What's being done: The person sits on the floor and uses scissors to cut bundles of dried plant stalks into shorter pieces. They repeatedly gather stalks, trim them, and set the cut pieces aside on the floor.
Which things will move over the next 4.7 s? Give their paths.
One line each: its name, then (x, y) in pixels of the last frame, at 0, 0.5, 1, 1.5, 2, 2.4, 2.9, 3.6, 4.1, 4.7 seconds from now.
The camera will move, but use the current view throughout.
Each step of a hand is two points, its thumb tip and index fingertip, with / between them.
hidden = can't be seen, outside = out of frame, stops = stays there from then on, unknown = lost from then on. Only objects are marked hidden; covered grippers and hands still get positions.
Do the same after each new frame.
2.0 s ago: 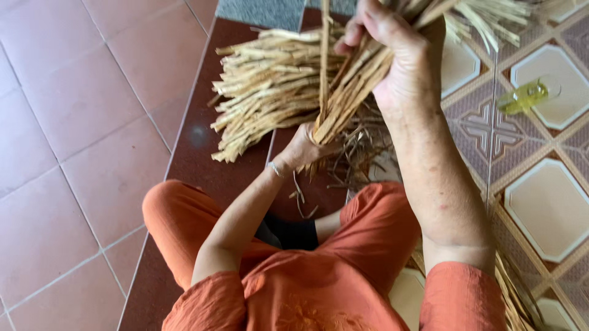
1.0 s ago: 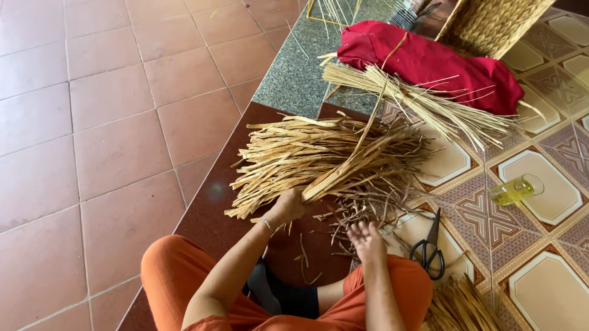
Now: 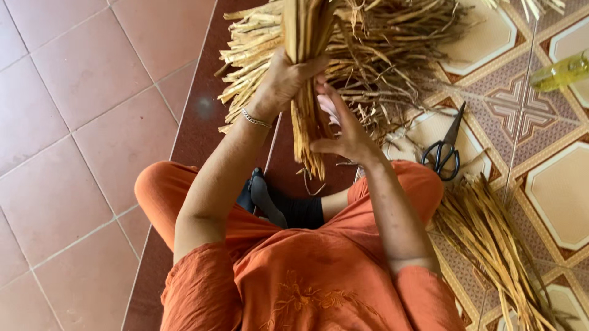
bundle of dried stalks: (306, 41) (378, 77) (357, 112) (336, 131) (337, 110) (317, 94) (283, 83) (280, 82) (304, 91) (311, 95)
black-handled scissors: (446, 145) (446, 145) (446, 145) (446, 145) (446, 145) (446, 145) (455, 141) (350, 157) (363, 157) (351, 164)
left hand: (323, 62)/(326, 62) (354, 119)/(352, 89) (313, 125)/(317, 111) (278, 175)/(276, 142) (341, 136)/(332, 124) (320, 103)/(326, 109) (289, 88)/(285, 97) (288, 89)/(286, 98) (309, 103)/(306, 106) (314, 106)/(311, 111)
right hand: (315, 146)/(328, 85) (315, 129)/(319, 111) (377, 124)/(361, 86) (338, 113)/(338, 110) (314, 136)/(313, 139) (401, 134)/(410, 131) (441, 150)/(463, 145) (361, 177)/(340, 149) (352, 167)/(353, 153) (348, 183)/(343, 159)

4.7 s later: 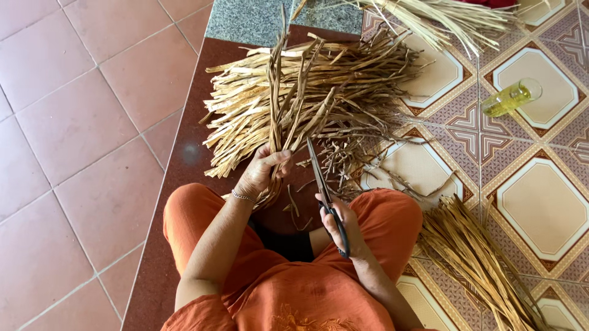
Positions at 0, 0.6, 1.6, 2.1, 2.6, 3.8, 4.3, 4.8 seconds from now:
black-handled scissors: (327, 200) (326, 202) (327, 206) (325, 208) (324, 206) (329, 209) (325, 209) (343, 203)
left hand: (288, 151)/(285, 156) (289, 155)/(291, 160) (300, 164)/(298, 165) (298, 157)/(301, 159) (297, 158)/(294, 156) (299, 160)/(295, 155) (297, 155)/(297, 155) (288, 154)/(289, 155)
right hand: (327, 218)/(320, 197) (333, 216)/(318, 196) (329, 211)/(314, 197) (321, 220)/(313, 201) (321, 220)/(316, 197) (328, 222)/(317, 201) (320, 218)/(314, 205) (342, 213)/(328, 197)

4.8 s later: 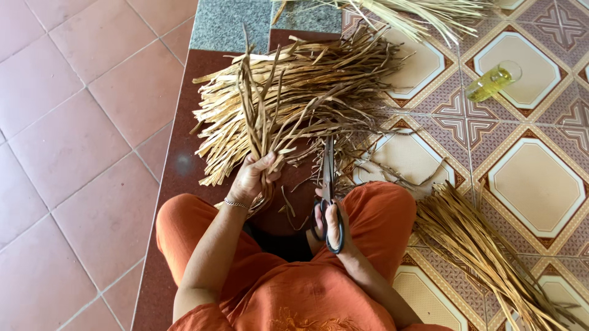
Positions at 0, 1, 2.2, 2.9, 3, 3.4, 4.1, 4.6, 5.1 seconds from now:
bundle of dried stalks: (262, 147) (275, 151) (272, 150) (277, 149) (277, 149) (274, 151) (277, 156) (277, 163) (283, 167)
black-handled scissors: (329, 198) (347, 192) (339, 201) (345, 193) (344, 193) (339, 202) (328, 204) (346, 194) (357, 194)
left hand: (273, 154)/(274, 154) (288, 166)/(284, 167) (282, 156)/(281, 156) (284, 159)/(287, 156) (284, 159)/(286, 158) (283, 156)/(284, 162) (286, 158)/(288, 163) (285, 165)/(287, 171) (291, 167)/(293, 174)
right hand: (332, 207)/(317, 193) (343, 205)/(342, 176) (334, 215)/(331, 190) (339, 214)/(351, 181) (338, 213)/(351, 181) (336, 215)/(336, 195) (324, 215)/(326, 192) (344, 209)/(341, 182) (347, 204)/(348, 186)

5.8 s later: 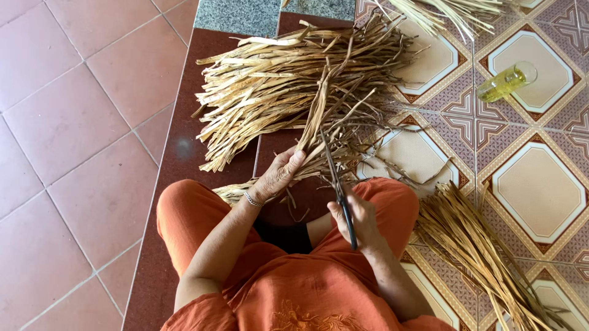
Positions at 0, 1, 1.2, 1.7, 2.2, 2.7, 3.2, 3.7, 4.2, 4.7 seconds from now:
bundle of dried stalks: (299, 158) (303, 160) (296, 163) (302, 164) (294, 159) (297, 162) (299, 164) (301, 176) stops
black-handled scissors: (341, 194) (349, 196) (351, 195) (350, 198) (340, 206) (342, 199) (355, 191) (362, 182) (368, 188) (376, 191)
left hand: (301, 154)/(311, 152) (302, 161)/(310, 153) (296, 158)/(306, 149) (301, 166)/(312, 156) (297, 156)/(304, 144) (302, 162)/(307, 149) (295, 166)/(304, 161) (300, 180)/(308, 179) (303, 182)/(310, 181) (297, 182)/(303, 183)
right hand: (332, 204)/(337, 183) (345, 206)/(338, 194) (349, 208)/(339, 190) (354, 206)/(339, 192) (340, 219)/(328, 203) (345, 209)/(332, 197) (362, 204)/(343, 185) (368, 200)/(352, 172) (371, 200)/(355, 183) (380, 209)/(362, 184)

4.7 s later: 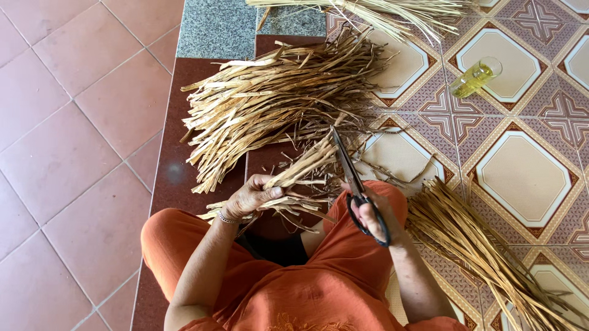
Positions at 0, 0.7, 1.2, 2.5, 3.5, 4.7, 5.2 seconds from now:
bundle of dried stalks: (285, 184) (273, 191) (274, 179) (277, 180) (255, 157) (345, 170) (495, 237)
black-handled scissors: (358, 191) (344, 196) (364, 191) (329, 205) (307, 172) hidden (303, 175)
left hand: (281, 190)/(288, 190) (269, 194)/(268, 203) (282, 180)/(287, 173) (280, 176)/(286, 165) (269, 171)/(248, 141) (347, 188)/(329, 121) (291, 171)/(290, 159)
right hand: (363, 209)/(345, 186) (348, 214)/(334, 188) (362, 216)/(348, 187) (341, 211)/(319, 217) (300, 183)/(314, 168) (332, 167)/(322, 159) (542, 242)/(533, 241)

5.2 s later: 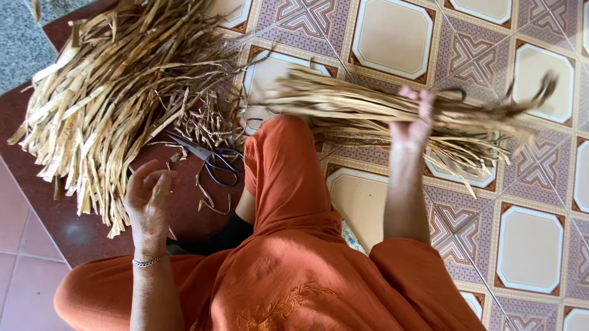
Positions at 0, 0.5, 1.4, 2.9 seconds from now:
bundle of dried stalks: (396, 109) (420, 123) (367, 109) (367, 109)
bundle of dried stalks: hidden hidden (92, 152) (141, 155)
left hand: (166, 176)/(158, 163) (171, 178)/(169, 168) (93, 166)/(75, 160) (141, 162)/(131, 153)
right hand: (431, 91)/(424, 94) (453, 114)/(445, 118) (277, 118)/(282, 115) (192, 186)/(196, 182)

